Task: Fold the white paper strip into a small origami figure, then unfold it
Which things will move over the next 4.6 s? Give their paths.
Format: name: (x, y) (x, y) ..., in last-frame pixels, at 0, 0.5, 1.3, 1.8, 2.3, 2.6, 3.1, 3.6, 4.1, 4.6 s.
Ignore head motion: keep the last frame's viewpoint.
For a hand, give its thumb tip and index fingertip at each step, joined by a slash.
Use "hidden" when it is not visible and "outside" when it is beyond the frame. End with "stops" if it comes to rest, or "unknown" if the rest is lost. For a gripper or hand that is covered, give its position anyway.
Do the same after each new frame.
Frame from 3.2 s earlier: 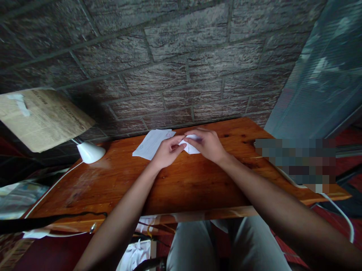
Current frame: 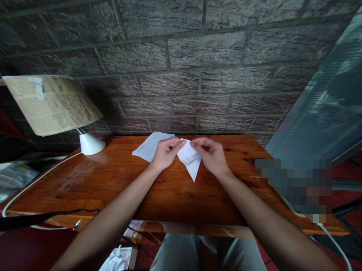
left hand: (186, 142)/(188, 146) (188, 146)/(191, 140) (187, 142)/(187, 141) (186, 142)/(186, 140) (186, 143)/(187, 142) (186, 145)/(185, 142) (188, 145)/(187, 143) (189, 147)/(190, 148) (187, 147)/(191, 139) (185, 146)/(186, 143)
right hand: (191, 142)/(190, 143) (197, 137)/(197, 138) (193, 142)/(190, 138) (190, 146)/(184, 143) (190, 144)/(189, 141) (190, 143)/(189, 141) (190, 144)/(189, 142) (190, 144)/(190, 143) (193, 140)/(192, 141) (194, 138)/(194, 139)

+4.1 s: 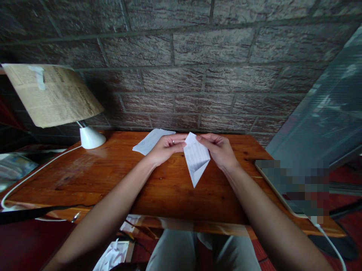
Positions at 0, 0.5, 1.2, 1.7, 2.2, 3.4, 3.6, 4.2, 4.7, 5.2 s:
folded white paper strip: (196, 157) (194, 155) (183, 151) (182, 152) (184, 151) (184, 155) (185, 157) (187, 163) (187, 161) (189, 165)
left hand: (189, 144)/(193, 137) (187, 143)/(188, 140) (187, 143)/(185, 136) (187, 141)/(185, 139) (189, 143)/(187, 141) (186, 140)/(189, 140) (188, 142)/(189, 147) (191, 148)/(190, 154) (191, 149)/(191, 151) (190, 146)/(188, 153)
right hand: (196, 138)/(195, 138) (197, 136)/(196, 136) (191, 144)/(190, 144) stops

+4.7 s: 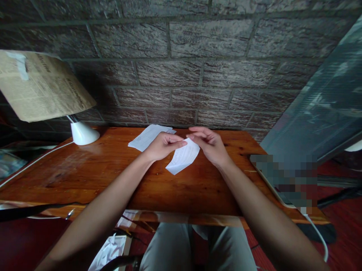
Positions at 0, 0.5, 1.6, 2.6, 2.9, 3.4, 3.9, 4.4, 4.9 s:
folded white paper strip: (184, 156) (185, 160) (190, 157) (184, 135) (184, 135) (187, 152) (189, 151) (189, 149) (189, 148)
left hand: (188, 144)/(188, 146) (186, 141)/(184, 148) (188, 142)/(190, 148) (178, 131)/(176, 132) (174, 127)/(173, 125) (187, 146)/(189, 141) (191, 147)/(192, 142) (188, 139)/(188, 138) (186, 136)/(187, 134)
right hand: (190, 137)/(188, 130) (189, 138)/(187, 131) (193, 142)/(190, 139) (190, 148)/(192, 135) (194, 145)/(194, 140) (198, 140)/(196, 133) (197, 138)/(197, 134) (200, 134)/(201, 132) (198, 138)/(195, 132)

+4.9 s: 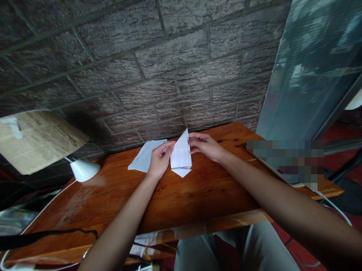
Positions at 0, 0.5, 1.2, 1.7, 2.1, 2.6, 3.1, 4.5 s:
folded white paper strip: (182, 156) (189, 159) (189, 156) (186, 154) (187, 154) (184, 154) (178, 150) (186, 151)
left hand: (176, 145)/(177, 143) (183, 150)/(182, 148) (182, 149)/(181, 151) (177, 147)/(176, 148) (180, 148)/(180, 149) (175, 145)/(178, 146) (170, 142)/(172, 142) (179, 148)/(178, 146)
right hand: (187, 143)/(183, 139) (184, 150)/(182, 145) (182, 144)/(181, 148) (180, 150)/(183, 135) (181, 145)/(183, 137) (182, 141)/(182, 142) (181, 143)/(182, 143) unknown

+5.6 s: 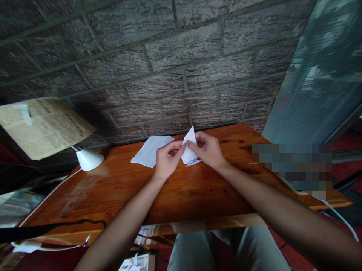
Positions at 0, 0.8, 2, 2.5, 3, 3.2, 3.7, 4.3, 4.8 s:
folded white paper strip: (191, 148) (191, 150) (185, 154) (185, 158) (188, 158) (181, 155) (178, 161) (180, 158) (179, 156)
left hand: (186, 145)/(185, 143) (187, 148)/(189, 148) (184, 144)/(185, 140) (186, 147)/(184, 142) (185, 148)/(184, 146) (180, 144)/(180, 143) (180, 150)/(181, 147) (181, 150)/(180, 145) (180, 147)/(178, 144)
right hand: (187, 141)/(189, 142) (188, 142)/(193, 145) (187, 145)/(187, 131) (186, 147)/(188, 145) (186, 142)/(190, 142) (186, 143)/(188, 146) (187, 163)/(179, 152) (186, 151)/(186, 148) (186, 147)/(185, 148)

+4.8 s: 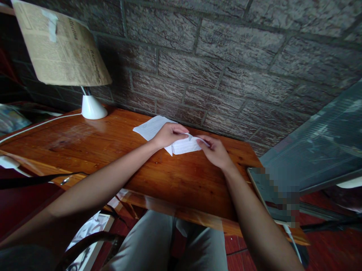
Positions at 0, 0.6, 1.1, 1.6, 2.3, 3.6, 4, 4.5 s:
folded white paper strip: (185, 145) (189, 148) (191, 148) (191, 148) (192, 148) (190, 146) (193, 145) (194, 144)
left hand: (189, 137)/(188, 133) (193, 139)/(192, 135) (194, 139)/(194, 135) (196, 138)/(195, 135) (196, 137)/(196, 134) (194, 134)/(193, 133) stops
right hand: (196, 140)/(193, 140) (199, 136)/(197, 135) (199, 136)/(198, 134) (200, 135)/(199, 133) stops

